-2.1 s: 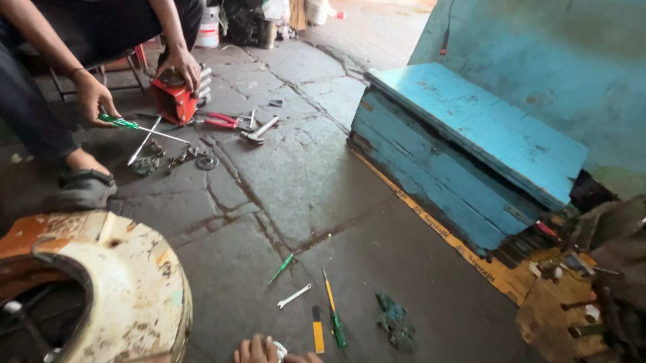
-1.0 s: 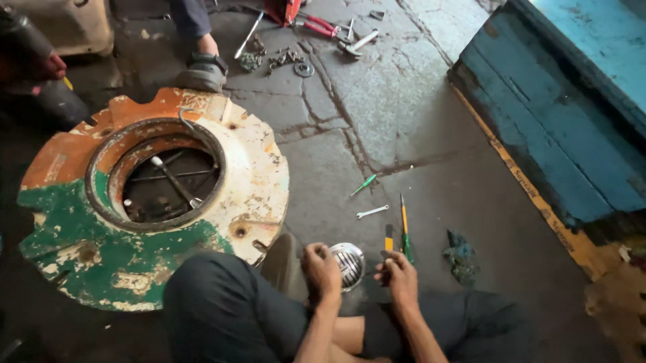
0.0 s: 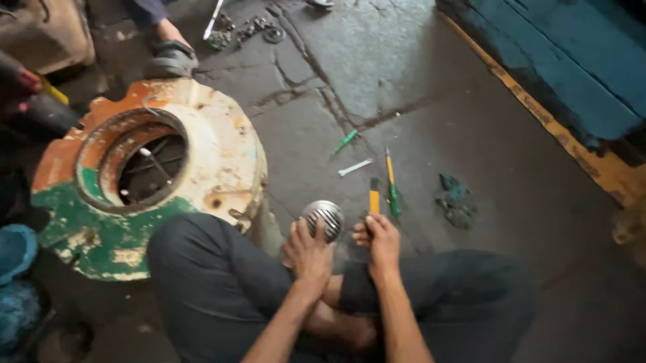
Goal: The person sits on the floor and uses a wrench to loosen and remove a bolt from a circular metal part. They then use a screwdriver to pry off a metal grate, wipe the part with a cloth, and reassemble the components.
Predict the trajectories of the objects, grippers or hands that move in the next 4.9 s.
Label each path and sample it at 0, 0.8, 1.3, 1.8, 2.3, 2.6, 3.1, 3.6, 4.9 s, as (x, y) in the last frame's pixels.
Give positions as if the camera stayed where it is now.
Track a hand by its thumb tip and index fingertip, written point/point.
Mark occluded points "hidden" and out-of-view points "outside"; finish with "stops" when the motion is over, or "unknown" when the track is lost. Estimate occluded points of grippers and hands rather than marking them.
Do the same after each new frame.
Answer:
round metal horn with chrome grille and bracket: (323, 221) (324, 210) (324, 210) (324, 210) (317, 204) (319, 199) (316, 193) (317, 195) (319, 198)
left hand: (336, 244)/(321, 219) (345, 260)/(333, 274) (365, 291)/(357, 286) (336, 236)/(335, 211) (344, 207)/(312, 176) (332, 187)/(316, 175) (323, 181)/(312, 175) stops
right hand: (372, 215)/(367, 215) (387, 212)/(382, 206) (389, 211)/(388, 204) (374, 204)/(373, 207) (359, 200)/(358, 201) (348, 199)/(348, 201) (340, 195)/(342, 201) stops

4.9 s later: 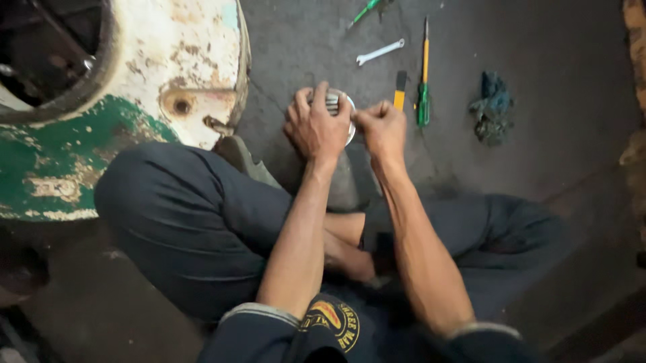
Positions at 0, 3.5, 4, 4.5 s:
round metal horn with chrome grille and bracket: (334, 114) (350, 131) stops
left hand: (344, 97)/(326, 83) (362, 119)/(354, 108) stops
right hand: (358, 111)/(367, 119) (363, 142)/(379, 143) stops

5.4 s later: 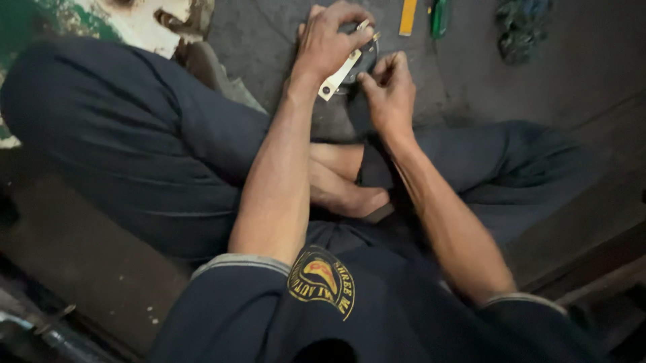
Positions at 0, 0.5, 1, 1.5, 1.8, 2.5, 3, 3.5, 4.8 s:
round metal horn with chrome grille and bracket: (351, 54) (356, 50) (356, 51) (354, 56) (353, 56) (354, 68) (371, 67) stops
left hand: (370, 29)/(367, 16) (371, 33)/(368, 19) (370, 35)/(367, 22) (370, 33)/(365, 20) (370, 39)/(365, 22) (335, 65)/(308, 50) (375, 95)/(368, 33) (378, 90)/(367, 27) (373, 87)/(365, 32)
right hand: (368, 65)/(389, 63) (368, 68)/(390, 66) (351, 74)/(376, 74) (348, 69)/(372, 69) (348, 70)/(367, 69) (418, 73)/(417, 70) (390, 78)/(401, 84) (387, 77)/(403, 86) (388, 65)/(406, 74)

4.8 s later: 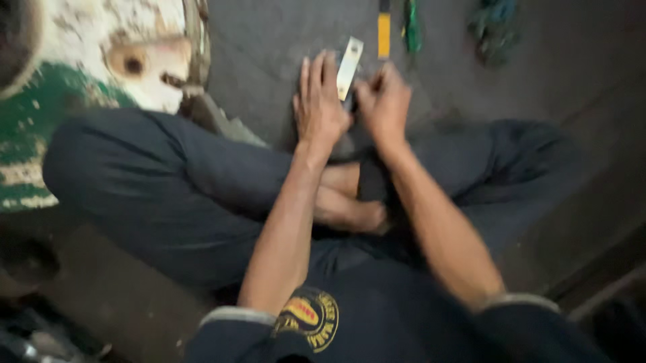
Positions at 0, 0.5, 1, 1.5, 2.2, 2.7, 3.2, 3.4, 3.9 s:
left hand: (348, 103)/(330, 57) (355, 117)/(334, 60) (296, 265)/(291, 245) (306, 310)/(305, 285) (243, 319)/(239, 314) (249, 316)/(261, 307) (248, 314)/(254, 303) (254, 310)/(261, 301) (272, 314)/(277, 308)
right hand: (355, 84)/(373, 89) (362, 94)/(371, 97) (375, 86)/(382, 92) (372, 90)/(378, 96) (373, 90)/(379, 97) (373, 89)/(378, 95) (379, 88)/(385, 92) (377, 88)/(383, 92) (370, 87)/(378, 90)

